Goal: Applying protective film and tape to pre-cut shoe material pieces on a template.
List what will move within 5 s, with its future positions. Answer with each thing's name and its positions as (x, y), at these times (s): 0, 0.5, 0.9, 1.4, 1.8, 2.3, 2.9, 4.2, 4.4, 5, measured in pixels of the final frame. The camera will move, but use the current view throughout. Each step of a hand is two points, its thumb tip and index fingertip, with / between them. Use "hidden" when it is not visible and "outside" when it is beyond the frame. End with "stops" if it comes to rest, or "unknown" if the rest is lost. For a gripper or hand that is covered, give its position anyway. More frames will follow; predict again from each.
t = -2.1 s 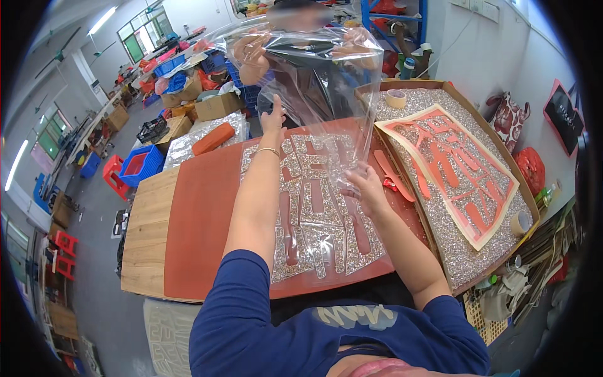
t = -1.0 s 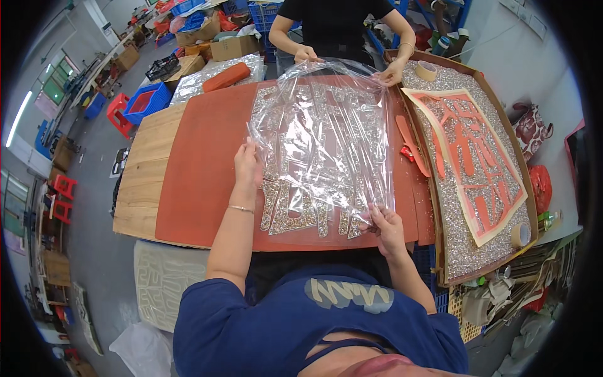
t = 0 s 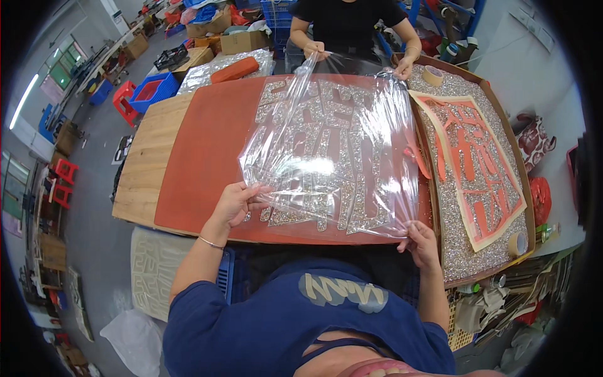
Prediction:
clear plastic film: (334, 146) (349, 165) (337, 179) (331, 176) (333, 180) (328, 173) (321, 176) (318, 177) (316, 177) (318, 169)
left hand: (257, 183)/(263, 186) (276, 200)/(278, 205) (269, 235)/(276, 240) (259, 237)/(264, 239) (253, 252)/(261, 246) (242, 223)/(247, 232) (230, 230)/(237, 235) (222, 208)/(225, 212) (225, 214)/(225, 216) (225, 221)/(215, 213)
right hand: (412, 226)/(403, 226) (440, 227)/(433, 226) (444, 244)/(438, 242) (436, 254)/(429, 255) (435, 257)/(427, 259) (412, 257)/(406, 260) (408, 264)/(402, 267) (398, 230)/(401, 223) (394, 234)/(399, 223) (384, 238)/(384, 228)

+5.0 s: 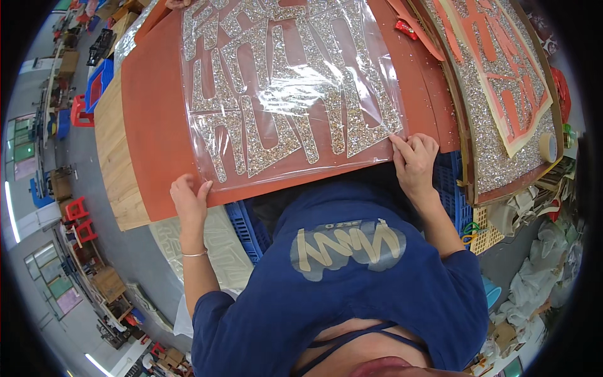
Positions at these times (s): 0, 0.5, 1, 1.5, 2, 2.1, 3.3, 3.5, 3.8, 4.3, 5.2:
clear template sheet with white outlines: (209, 250) (209, 250) (209, 250) (209, 250) (209, 250) (209, 250) (197, 255) (143, 295) (146, 146) (257, 44) (271, 64)
left hand: (206, 185)/(193, 182) (224, 199)/(220, 175) (211, 181)/(209, 176) (227, 86)/(203, 77) (252, 222)/(234, 216) (239, 221)/(219, 228) (162, 272)/(166, 266) (127, 279)/(128, 273) (223, 127)/(219, 123) (330, 121)/(328, 108) (363, 154)/(370, 135)
right hand: (397, 147)/(394, 135) (386, 141)/(388, 121) (362, 153)/(387, 106) (338, 46)/(351, 18) (385, 149)/(380, 128) (394, 144)/(388, 125) (371, 142)/(364, 135) (368, 140)/(362, 133) (378, 132)/(371, 125) (366, 92)/(363, 79) (387, 105)/(382, 89)

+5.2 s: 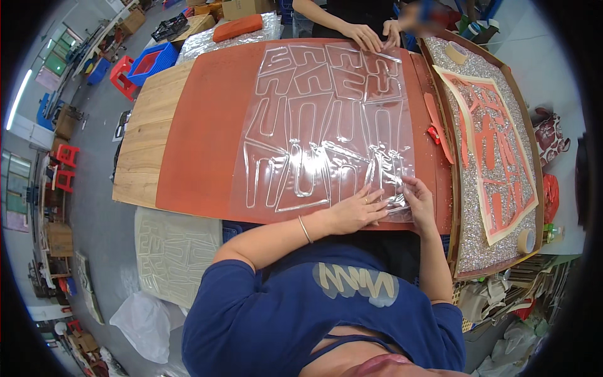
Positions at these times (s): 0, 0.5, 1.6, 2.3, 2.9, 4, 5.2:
clear template sheet with white outlines: (325, 127) (328, 118) (328, 118) (328, 118) (328, 118) (328, 118) (336, 109)
left hand: (376, 222)/(386, 209) (373, 207)/(381, 183) (274, 250)/(272, 250) (278, 197)/(276, 198) (280, 191)/(276, 192) (276, 209)/(267, 209) (288, 106)/(282, 98)
right hand: (404, 190)/(403, 177) (404, 146)/(409, 129) (372, 100)/(378, 89) (375, 137)/(383, 120) (374, 138)/(382, 121) (375, 138)/(382, 122) (344, 75)/(347, 51)

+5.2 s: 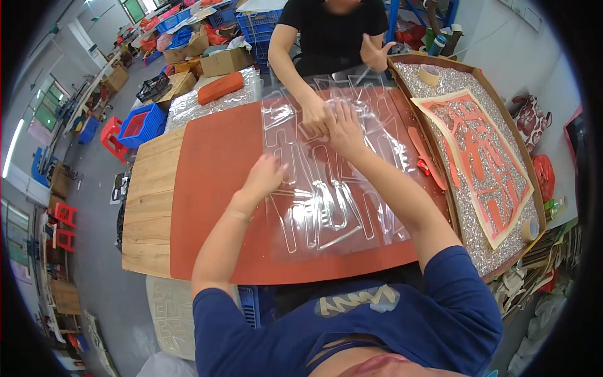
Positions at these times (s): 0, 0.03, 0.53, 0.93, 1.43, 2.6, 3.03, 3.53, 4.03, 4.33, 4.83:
clear plastic film: (334, 174) (333, 175) (345, 170) (346, 174) (343, 172) (340, 184) (347, 186) (331, 201) (336, 273) (333, 281) (334, 286)
left hand: (286, 171)/(278, 164) (289, 160)/(280, 149) (307, 115)/(286, 107) (299, 114)/(291, 102) (302, 109)/(299, 96) (297, 109)/(298, 108) (278, 118)/(278, 118) (268, 182)/(268, 167) (273, 321)/(269, 307) (241, 303)/(234, 294) (351, 328)/(357, 306)
right hand: (332, 131)/(331, 108) (330, 126)/(329, 101) (346, 115)/(343, 104) (339, 140)/(336, 129) (340, 166)/(335, 154) (364, 182)/(358, 172) (362, 182)/(358, 173) (388, 201)/(379, 196) (414, 323)/(406, 320) (403, 334)/(397, 331) (378, 307)/(373, 303)

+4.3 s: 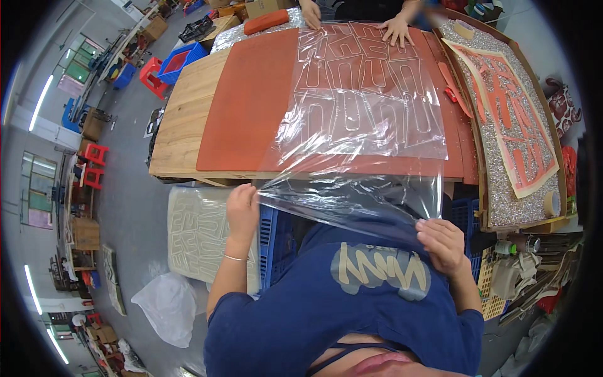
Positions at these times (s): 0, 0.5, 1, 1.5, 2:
clear plastic film: (356, 165) (357, 153) (343, 150) (307, 146) (260, 158)
left hand: (259, 195)/(253, 183) (370, 215)/(379, 182) (239, 211)/(238, 183) (182, 203)/(183, 190) (120, 215)/(133, 206)
right hand: (424, 243)/(419, 234) (401, 189)/(396, 170) (409, 166)/(406, 161) (419, 155)/(414, 138) (293, 240)/(294, 235)

